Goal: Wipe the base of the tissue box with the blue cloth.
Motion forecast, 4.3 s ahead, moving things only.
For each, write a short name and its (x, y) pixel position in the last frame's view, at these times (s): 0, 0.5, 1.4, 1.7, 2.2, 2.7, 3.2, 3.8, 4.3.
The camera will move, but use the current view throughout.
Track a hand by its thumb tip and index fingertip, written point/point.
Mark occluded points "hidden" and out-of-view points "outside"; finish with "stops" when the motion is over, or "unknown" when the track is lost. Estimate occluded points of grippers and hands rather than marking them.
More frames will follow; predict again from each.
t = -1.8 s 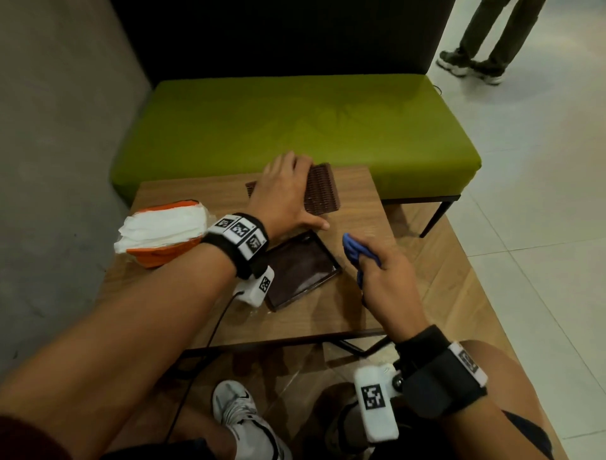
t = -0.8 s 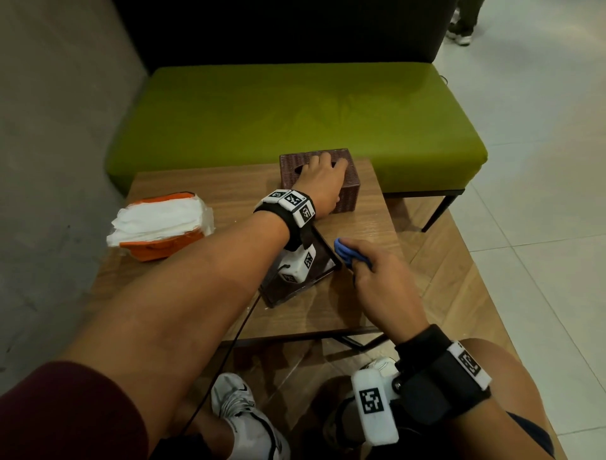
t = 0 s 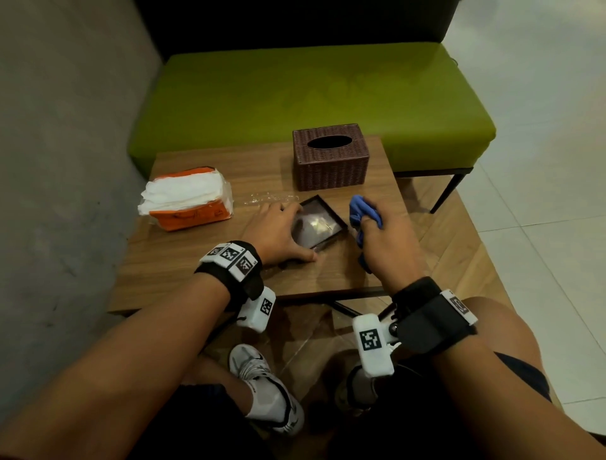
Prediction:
dark brown tissue box base: (311, 226) (278, 214) (272, 179) (276, 186) (283, 200) (274, 180) (282, 184) (282, 171) (288, 179)
blue cloth: (363, 214) (312, 181) (265, 191) (250, 181) (318, 163) (312, 150) (292, 147) (292, 161) (331, 156)
left hand: (320, 258)/(302, 213) (273, 192)/(305, 206) (261, 174)/(304, 192) unknown
right hand: (367, 214)/(360, 193) (315, 200)/(323, 163) (289, 239)/(266, 199) (276, 226)/(251, 185) (328, 188)/(318, 148) (324, 185)/(313, 152) (306, 181)/(288, 149) (303, 199)/(284, 167) (332, 161)/(327, 115)

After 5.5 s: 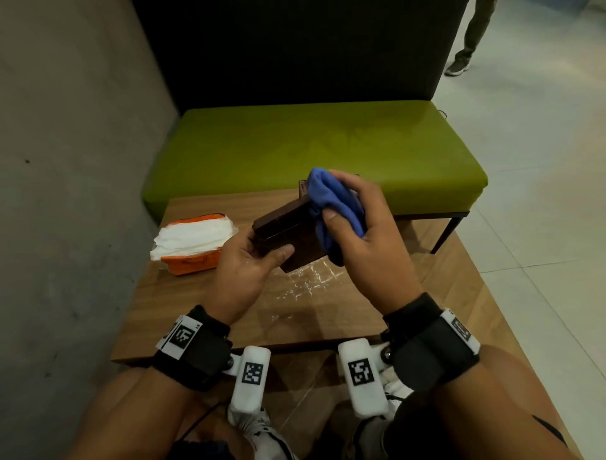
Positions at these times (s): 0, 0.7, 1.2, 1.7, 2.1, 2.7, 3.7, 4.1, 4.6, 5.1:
dark brown tissue box base: (294, 232) (300, 240) (301, 237) (303, 260) (292, 242) (289, 226) (300, 228) (296, 221) (285, 230) (275, 239)
blue cloth: (334, 204) (324, 222) (342, 203) (300, 211) (313, 205) (322, 210) (333, 208) (348, 216) (275, 228) (305, 228)
left hand: (289, 249)/(282, 220) (285, 252)/(288, 234) (275, 256)/(269, 246) (302, 258)/(297, 236) (293, 241)/(285, 230) (288, 233)/(273, 230) (292, 242)/(292, 218) (284, 244)/(273, 240) (288, 238)/(296, 217) (288, 248)/(277, 245)
right hand: (333, 210)/(334, 176) (341, 238)/(328, 209) (357, 224)/(347, 191) (316, 224)/(301, 192) (326, 233)/(318, 192) (333, 234)/(345, 186) (338, 235)/(328, 206) (354, 215)/(352, 181) (296, 243)/(278, 218) (320, 240)/(309, 211)

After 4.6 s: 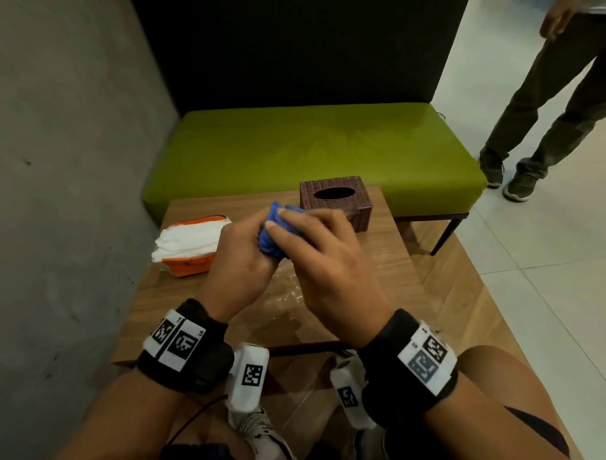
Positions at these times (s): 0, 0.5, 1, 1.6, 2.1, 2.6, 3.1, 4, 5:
dark brown tissue box base: (288, 232) (278, 241) (289, 238) (302, 264) (307, 246) (303, 247) (296, 245) (294, 242) (310, 278)
blue cloth: (278, 230) (307, 230) (336, 225) (333, 230) (331, 214) (315, 218) (289, 229) (363, 260) (378, 274)
left hand: (291, 239)/(299, 219) (291, 249)/(280, 247) (286, 243)/(276, 241) (291, 251)/(294, 243) (281, 250)/(293, 238) (279, 244)/(292, 236) (274, 243)/(286, 234) (277, 243)/(282, 233) (321, 285)/(313, 272)
right hand: (299, 245)/(281, 220) (323, 242)/(312, 212) (352, 228)/(341, 196) (342, 211)/(333, 189) (346, 224)/(338, 204) (328, 229)/(322, 209) (299, 249)/(295, 227) (368, 252)/(363, 240) (380, 252)/(384, 257)

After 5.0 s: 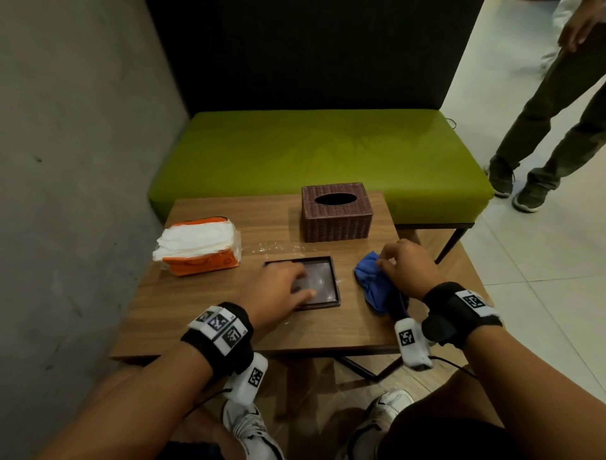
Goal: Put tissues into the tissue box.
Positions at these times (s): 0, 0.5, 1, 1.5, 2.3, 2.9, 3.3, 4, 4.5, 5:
brown woven tissue box: (336, 212) (337, 210) (308, 199) (296, 268) (302, 271) (303, 284) stops
stack of white tissues: hidden hidden hidden hidden hidden hidden (192, 241) (194, 239) (189, 236) (178, 201)
left hand: (316, 291)/(310, 278) (313, 228)/(310, 210) (263, 178)/(277, 187) (252, 246)/(261, 270) (254, 258)/(262, 277) (177, 235)/(177, 232) (188, 257)/(190, 239) (183, 240)/(181, 237) (177, 228)/(174, 227) (160, 197)/(167, 188)
right hand: (379, 260)/(382, 265) (367, 224)/(367, 219) (348, 169)/(343, 195) (325, 244)/(331, 265) (325, 246)/(338, 270) (214, 235)/(220, 230) (206, 245)/(205, 234) (208, 227)/(205, 228) (201, 227)/(201, 224) (197, 210)/(197, 206)

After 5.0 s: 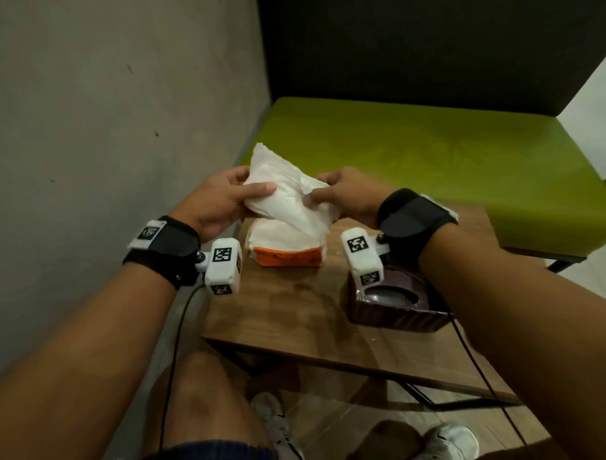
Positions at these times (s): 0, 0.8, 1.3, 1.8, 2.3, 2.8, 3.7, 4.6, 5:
stack of white tissues: (287, 193) (343, 235) (345, 243) (350, 232) (361, 242) (372, 234) (394, 271) (402, 278) (394, 277)
left hand: (273, 187)/(274, 177) (315, 203)/(348, 213) (331, 219)/(353, 222) (341, 221)/(356, 217) (352, 235)/(350, 226) (362, 227)/(356, 198) (379, 272)/(371, 260) (389, 274)/(396, 275) (376, 277)/(382, 274)
right hand: (306, 206)/(305, 201) (388, 225)/(405, 224) (372, 249)/(390, 251) (378, 251)/(372, 243) (390, 231)/(405, 193) (408, 236)/(388, 240) (433, 271)/(444, 258) (438, 256)/(430, 262) (431, 278)/(426, 275)

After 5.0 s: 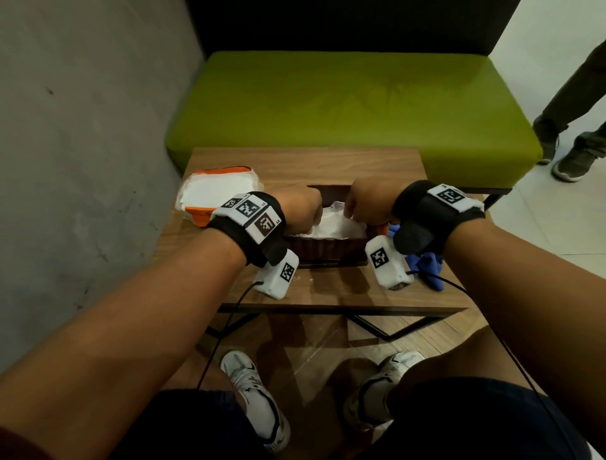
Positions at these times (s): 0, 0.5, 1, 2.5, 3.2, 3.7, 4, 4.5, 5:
stack of white tissues: (333, 223) (321, 224) stops
stack of white tissues: hidden hidden hidden (198, 193) (205, 185) (192, 160) (203, 174) (245, 175) (252, 173)
left hand: (307, 221)/(315, 219) (304, 197)/(306, 199) (179, 187)/(176, 190) (181, 206)/(191, 200) (180, 204)/(188, 200) (146, 140)/(183, 142) (166, 139)/(218, 130) (176, 140)/(254, 140) (210, 144)/(269, 139)
right hand: (357, 215)/(354, 214) (354, 201)/(351, 205) (225, 184)/(226, 184) (209, 203)/(215, 194) (205, 183)/(213, 176) (177, 155)/(187, 150) (189, 147)/(196, 155) (262, 180)/(277, 165) (260, 145)/(281, 145)

